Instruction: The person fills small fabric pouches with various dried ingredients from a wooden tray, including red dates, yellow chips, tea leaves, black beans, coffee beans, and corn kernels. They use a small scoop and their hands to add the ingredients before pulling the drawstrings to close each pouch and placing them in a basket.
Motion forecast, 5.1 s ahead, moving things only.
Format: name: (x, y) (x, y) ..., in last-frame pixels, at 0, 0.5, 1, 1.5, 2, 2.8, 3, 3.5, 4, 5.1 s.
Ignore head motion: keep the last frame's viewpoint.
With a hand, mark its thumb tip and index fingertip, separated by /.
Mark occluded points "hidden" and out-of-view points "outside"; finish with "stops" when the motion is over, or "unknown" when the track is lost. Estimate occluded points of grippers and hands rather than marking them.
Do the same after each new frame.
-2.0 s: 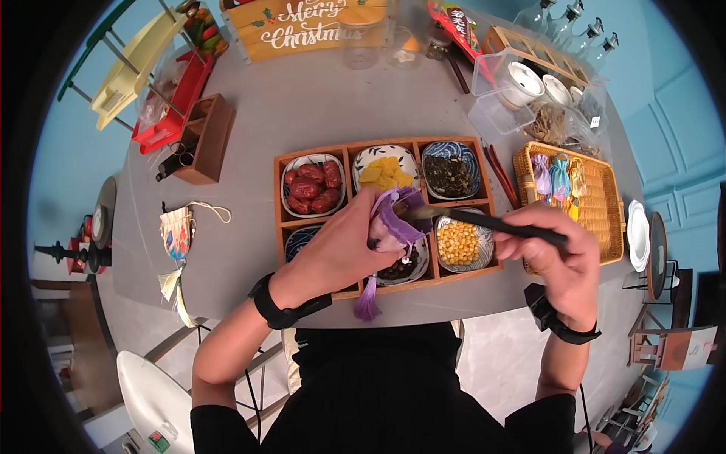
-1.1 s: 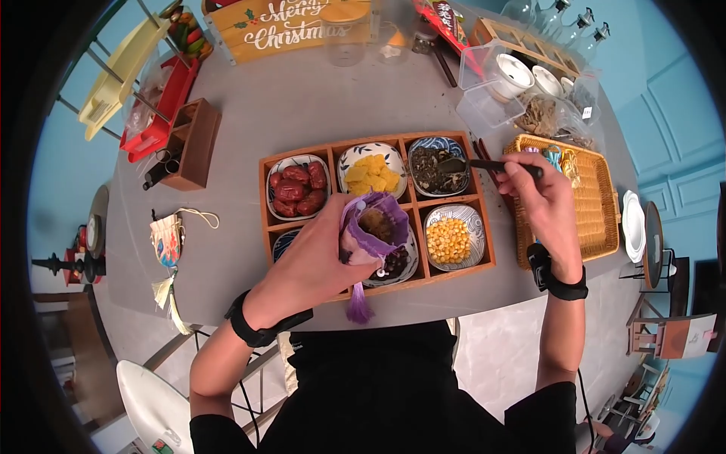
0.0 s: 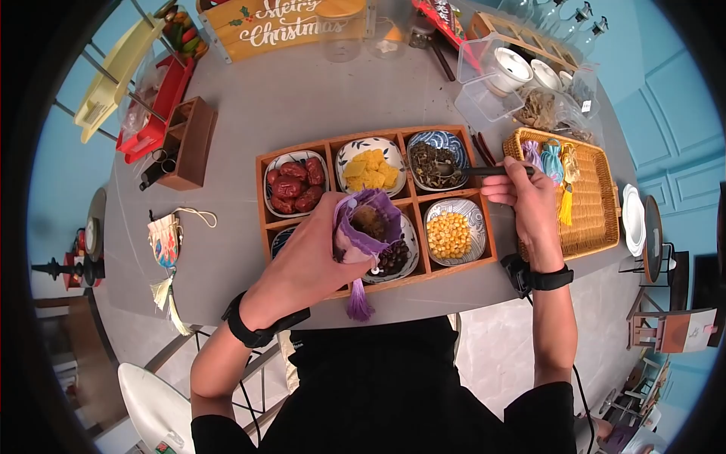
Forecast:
purple drawstring pouch: (365, 227) (369, 224) (374, 215) (380, 214) (331, 209) (360, 208) (359, 209) (365, 208) (376, 208) (360, 220)
black-handled metal scoop: (478, 171) (478, 170) (515, 170) (485, 198) (474, 148) (482, 170) (480, 171) (486, 169) (469, 202) (504, 266)
left hand: (372, 262)/(353, 206) (375, 258)/(358, 202) (381, 248)/(363, 192) (385, 247)/(367, 197) (369, 257)/(359, 202) (379, 249)/(355, 187) (377, 249)/(355, 187) (380, 247)/(364, 190) (386, 246)/(371, 188) (381, 265)/(376, 212)
right hand: (509, 159)/(497, 164) (509, 161)/(496, 167) (557, 166)/(538, 168) (533, 218)/(520, 195) (502, 153)/(490, 146) (510, 163)/(497, 166) (506, 161)/(493, 166) (521, 165)/(507, 170) (527, 204)/(513, 193) (506, 270)/(513, 249)

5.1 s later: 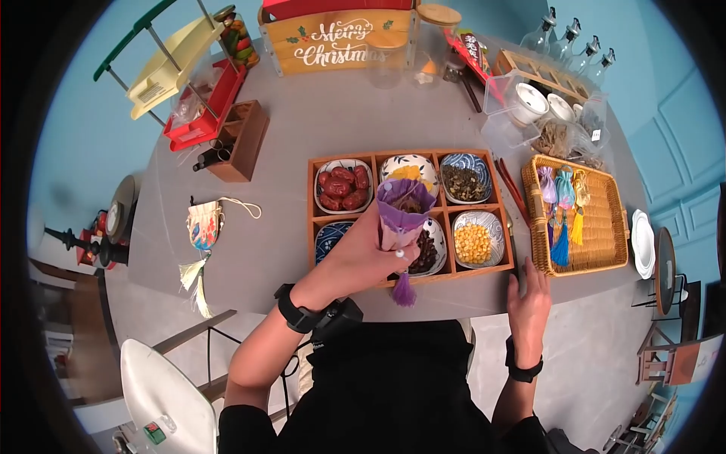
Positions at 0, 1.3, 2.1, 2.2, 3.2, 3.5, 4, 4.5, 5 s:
purple drawstring pouch: (403, 212) (427, 256) (429, 251) (432, 268) (467, 247) (478, 240) (599, 258) (597, 193) (580, 184)
left hand: (418, 250)/(416, 208) (396, 243)/(400, 251) (429, 240)/(439, 242) (434, 243)/(434, 251) (516, 189)/(507, 215) (497, 157)/(495, 189) (393, 221)/(402, 182) (257, 251)/(257, 235) (285, 262)/(276, 235)
right hand: (521, 277)/(527, 258) (452, 245)/(445, 246) (445, 234)/(434, 208) (450, 236)/(447, 195) (428, 216)/(462, 194) (450, 246)/(457, 235) (587, 259)/(584, 256) (592, 185)/(592, 190) (568, 233)/(567, 220)

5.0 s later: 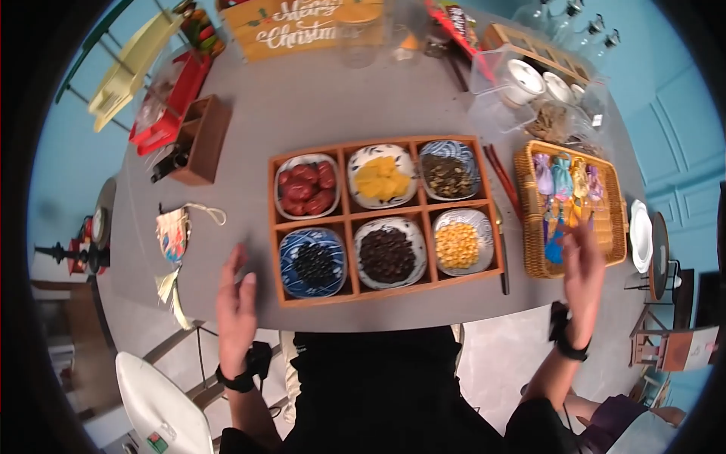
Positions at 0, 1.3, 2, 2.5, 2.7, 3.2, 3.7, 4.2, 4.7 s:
beige floral drawstring pouch: (172, 235) (172, 235) (151, 267) (279, 327) (301, 325) (308, 323) (294, 331) (298, 318) (301, 312)
left hand: (250, 276)/(239, 246) (183, 260)/(175, 255) (147, 295)/(144, 289) (264, 338)/(264, 329) (289, 338)/(279, 310) (316, 345)/(291, 283) (312, 353)/(310, 300) (306, 349)/(292, 289) (310, 343)/(302, 286)
right hand: (568, 237)/(566, 221) (521, 278)/(527, 263) (480, 289)/(474, 274) (291, 346)/(286, 331) (316, 332)/(319, 324) (331, 402)/(317, 360) (328, 371)/(305, 341) (362, 182)/(355, 165) (370, 168)/(367, 157)

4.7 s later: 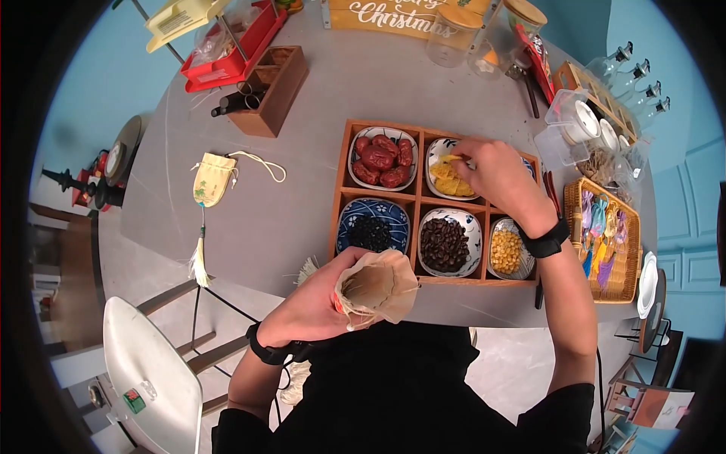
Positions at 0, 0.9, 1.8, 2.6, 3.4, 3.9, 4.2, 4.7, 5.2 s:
beige floral drawstring pouch: (375, 289) (379, 288) (370, 280) (386, 285) (406, 310) (405, 305) (406, 300) (411, 301) (411, 303)
bunch of yellow chips: (456, 159) (465, 150) (374, 289) (384, 287) hidden hidden hidden hidden hidden
bunch of yellow chips: hidden hidden hidden (473, 155) (397, 309) (410, 303) (418, 294) (413, 301) (419, 301)
left hand: (381, 323)/(379, 262) (385, 325)/(387, 263) (376, 318)/(373, 273) (393, 316)/(404, 272) (418, 333)/(428, 278) (413, 321)/(427, 274) (422, 322)/(426, 273) (425, 317)/(426, 267) (420, 310)/(428, 273)
right hand: (460, 164)/(458, 153) (471, 162)/(472, 148) (463, 182)/(453, 165) (473, 172)/(474, 154) (437, 314)/(428, 279) (440, 316)/(436, 292) (434, 299)/(431, 285) (435, 312)/(436, 298) (435, 310)/(436, 296)

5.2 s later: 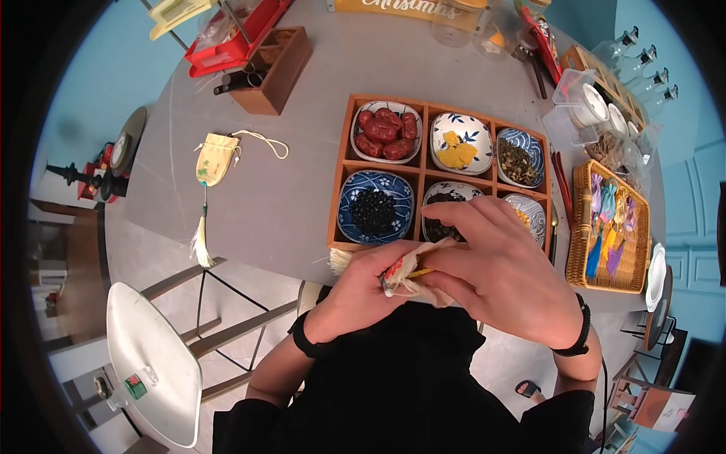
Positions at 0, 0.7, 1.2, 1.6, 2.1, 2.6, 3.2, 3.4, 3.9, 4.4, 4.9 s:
beige floral drawstring pouch: (413, 275) (411, 270) (408, 276) (405, 256) (419, 255) (439, 250) (448, 287) (452, 284) (465, 268) (613, 289) (634, 252)
bunch of yellow chips: (421, 272) (428, 262) (410, 259) (397, 257) hidden hidden hidden hidden hidden hidden hidden
left hand: (424, 286)/(431, 247) (419, 289)/(422, 251) (423, 310)/(429, 253) (402, 272)/(412, 239) (396, 245)/(411, 235) (352, 227)/(373, 213) (456, 268)/(457, 265) (456, 263)/(451, 269) (466, 208)/(475, 230) (392, 195)/(394, 201) (267, 190)/(252, 217)
right hand: (439, 283)/(439, 268) (447, 275)/(445, 255) (440, 292)/(440, 286) (475, 292)/(480, 225) (453, 263)/(447, 257) (521, 247)/(500, 252) (485, 226)/(482, 231) (499, 224)/(492, 225) (461, 274)/(476, 250) (607, 293)/(613, 284) (637, 239)/(635, 249)

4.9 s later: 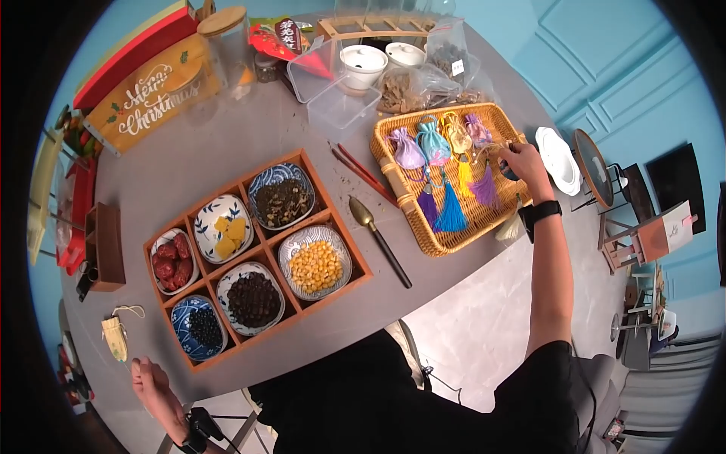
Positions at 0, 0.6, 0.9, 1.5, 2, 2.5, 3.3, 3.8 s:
beige floral drawstring pouch: (507, 162) (498, 209) (500, 229) (441, 194) stops
pale yellow drawstring pouch: (115, 338) (115, 338) (115, 338) (115, 338) (115, 338) (119, 334) (198, 396) (219, 421)
left hand: (141, 356)/(148, 378) (133, 357)/(143, 376) (134, 364)/(144, 382) (140, 374)/(147, 387) (148, 384)/(141, 373) (118, 341)/(107, 340) (194, 408)/(181, 407) (228, 451)/(235, 403)
right hand: (500, 149)/(508, 158) (490, 205)/(499, 203) (492, 227)/(502, 226) (494, 182)/(496, 181) (522, 233)/(518, 215) unknown

